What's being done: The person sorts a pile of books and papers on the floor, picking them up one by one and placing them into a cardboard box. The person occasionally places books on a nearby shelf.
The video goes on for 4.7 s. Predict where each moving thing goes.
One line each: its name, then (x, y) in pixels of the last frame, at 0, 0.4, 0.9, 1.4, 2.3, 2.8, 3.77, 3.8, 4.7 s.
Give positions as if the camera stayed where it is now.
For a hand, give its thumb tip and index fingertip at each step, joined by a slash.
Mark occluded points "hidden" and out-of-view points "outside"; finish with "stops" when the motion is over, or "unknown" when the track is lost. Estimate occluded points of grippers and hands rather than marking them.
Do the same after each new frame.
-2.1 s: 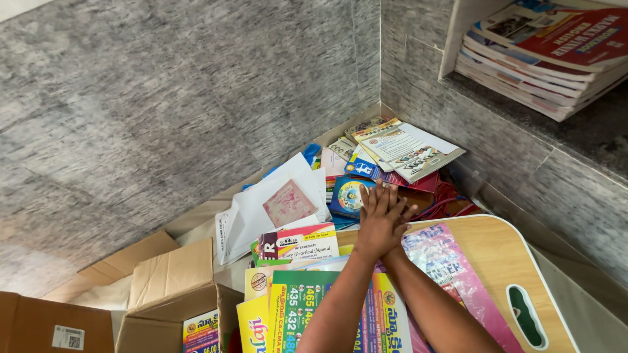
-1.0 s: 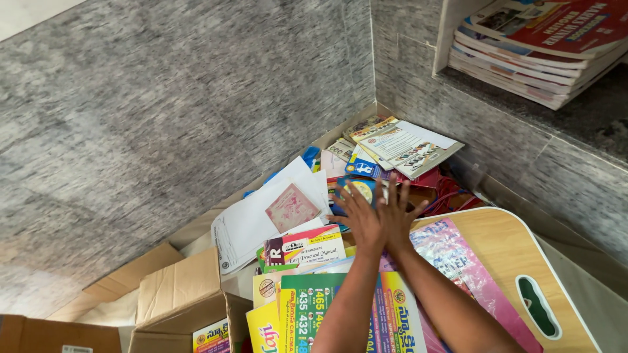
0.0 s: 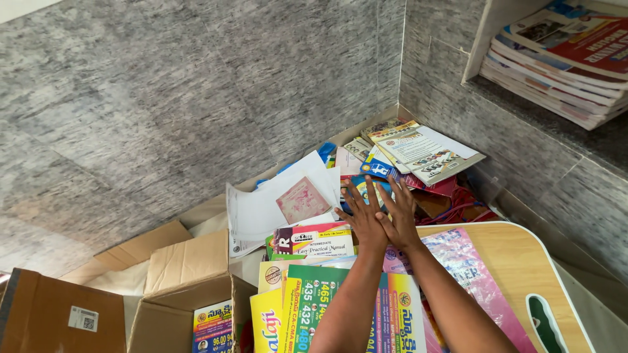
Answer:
red and white Mathematics 8 textbook: (348, 163) (348, 163) (348, 163) (348, 163) (348, 163) (347, 160) (347, 152) (346, 150) (354, 163)
left hand: (376, 203)/(365, 178) (381, 204)/(371, 180) (397, 216)/(393, 186) (405, 235)/(392, 226) (349, 169)/(345, 169) (345, 181)/(349, 173) (349, 169)/(353, 161) (350, 164)/(353, 158) (268, 182)/(267, 167)
right hand: (376, 213)/(381, 184) (374, 212)/(375, 196) (414, 190)/(399, 190) (399, 195)/(398, 192) (400, 191)/(398, 187) (396, 193)/(392, 192) (394, 197)/(390, 196) (394, 197)/(390, 195) (402, 195)/(392, 183)

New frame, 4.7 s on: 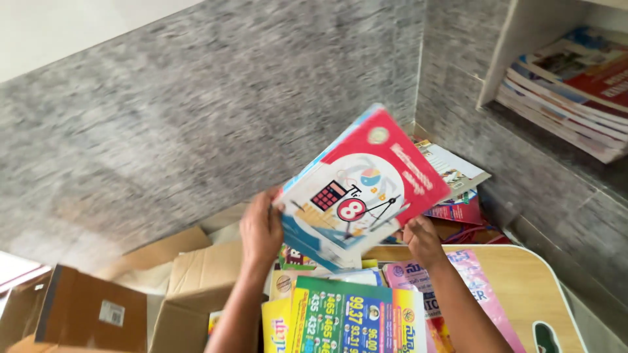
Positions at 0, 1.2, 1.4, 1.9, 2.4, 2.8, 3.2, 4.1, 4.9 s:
red and white Mathematics 8 textbook: (361, 188) (363, 285) (363, 285) (363, 285) (353, 287) (246, 342) outside (255, 344) (241, 347)
left hand: (277, 205)/(277, 191) (325, 295)/(319, 285) (323, 293)/(319, 285) (324, 293)/(319, 282) (320, 325)/(298, 292) outside/(193, 345) outside outside outside
right hand: (409, 221)/(400, 207) (391, 274)/(397, 256) (391, 274)/(396, 257) (391, 274)/(398, 256) (386, 269)/(387, 250) (300, 298)/(303, 275) (243, 335)/(233, 335) (245, 328)/(243, 287) (291, 292)/(283, 275)

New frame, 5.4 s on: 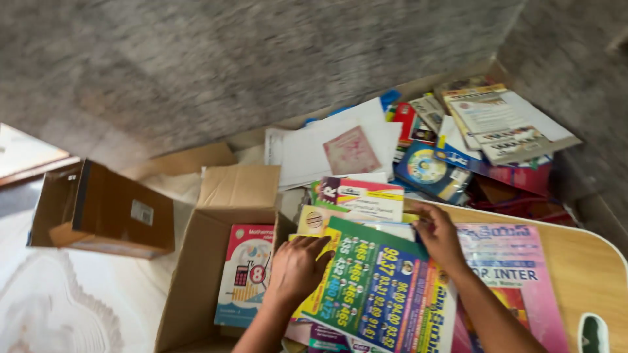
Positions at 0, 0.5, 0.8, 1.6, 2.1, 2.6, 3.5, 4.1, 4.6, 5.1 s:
red and yellow exam guide book: (408, 122) (408, 122) (408, 122) (408, 122) (408, 122) (408, 122) (408, 122) (396, 129) (399, 129) (400, 118)
blue booklet with round picture: (430, 169) (430, 169) (430, 169) (430, 169) (430, 169) (416, 170) hidden hidden hidden hidden
left hand: (332, 252)/(327, 238) (419, 191)/(415, 187) (410, 200)/(401, 200) (421, 206)/(409, 206) (423, 204)/(413, 199) (418, 205)/(407, 207) (402, 180)/(396, 177) (396, 155)/(405, 145) (402, 155)/(409, 147) (417, 132)/(422, 129)
right hand: (415, 223)/(416, 208) (401, 229)/(403, 216) (406, 229)/(402, 222) (405, 227)/(400, 220) (406, 225)/(402, 219) (415, 181)/(415, 172) (439, 154)/(437, 142) (458, 161)/(461, 150) (454, 162)/(454, 152) (453, 160)/(453, 151)

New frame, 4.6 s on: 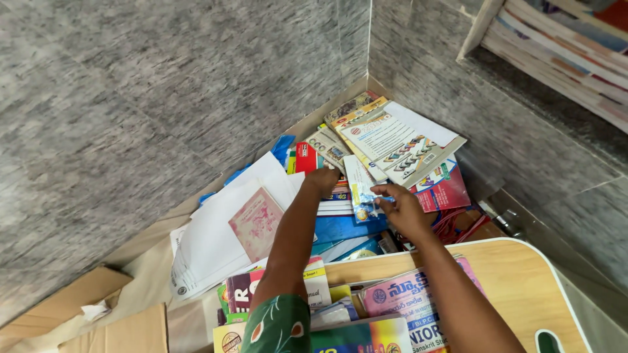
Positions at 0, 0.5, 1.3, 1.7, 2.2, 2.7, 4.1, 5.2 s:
red and yellow exam guide book: (315, 163) (307, 158) (309, 318) (333, 345) outside outside outside outside
left hand: (328, 187)/(333, 175) (332, 165)/(337, 160) (235, 348)/(231, 322) outside/(260, 345) outside/(258, 350) outside outside outside
right hand: (376, 201)/(373, 189) (375, 196)/(372, 185) (380, 325)/(369, 270) (376, 332)/(371, 303) (381, 347)/(371, 308) outside (399, 332)/(368, 324) outside/(371, 323)

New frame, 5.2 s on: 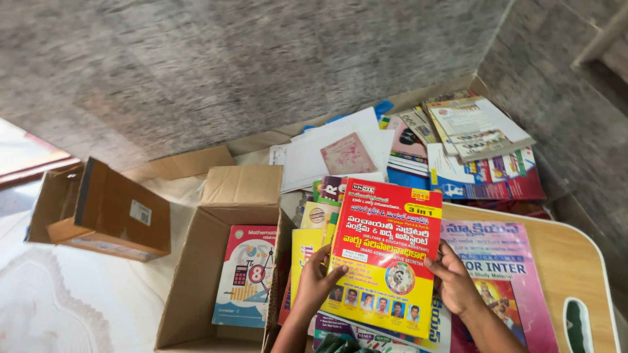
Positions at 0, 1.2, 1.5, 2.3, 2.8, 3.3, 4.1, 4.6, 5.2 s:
red and yellow exam guide book: (382, 257) (297, 267) (280, 271) (245, 269) (239, 273) (263, 266) (261, 272) (242, 262) (242, 262)
left hand: (348, 267)/(335, 243) (259, 297)/(232, 269) (240, 298)/(215, 274) (197, 299)/(178, 279) (189, 296)/(176, 279) (260, 318)/(255, 309) (244, 288)/(245, 288) (356, 274)/(360, 257) (413, 233)/(416, 211)
right hand: (424, 258)/(422, 240) (327, 260)/(327, 241) (320, 265)/(312, 244) (283, 272)/(275, 258) (272, 281)/(272, 244) (331, 260)/(325, 225) (347, 253)/(340, 236) (425, 221)/(424, 207) (442, 212)/(443, 199)

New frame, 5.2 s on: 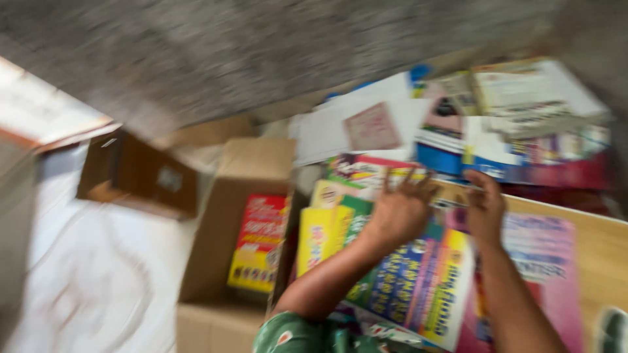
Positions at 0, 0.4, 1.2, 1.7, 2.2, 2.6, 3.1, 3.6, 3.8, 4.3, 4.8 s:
purple Social Studies 7 textbook: (442, 114) (442, 114) (442, 114) (423, 101) (427, 104) (449, 68) (515, 84) (499, 233) (484, 232) (490, 228) (547, 250)
left hand: (430, 212)/(436, 189) (442, 197)/(432, 177) (447, 200)/(438, 177) (446, 201)/(436, 181) (440, 160)/(420, 138) (415, 136)/(403, 135) (437, 141)/(430, 118) (437, 174)/(448, 132) (437, 179)/(447, 145) (435, 171)/(443, 148) (483, 164)/(494, 148)
right hand: (469, 190)/(472, 176) (475, 184)/(484, 169) (446, 135)/(444, 125) (432, 142)/(438, 125) (437, 131)/(427, 115) (474, 96)/(482, 84) (563, 153)/(577, 127) outside/(610, 207) (570, 243)/(576, 217) (573, 246)/(577, 223) (572, 245)/(574, 212)

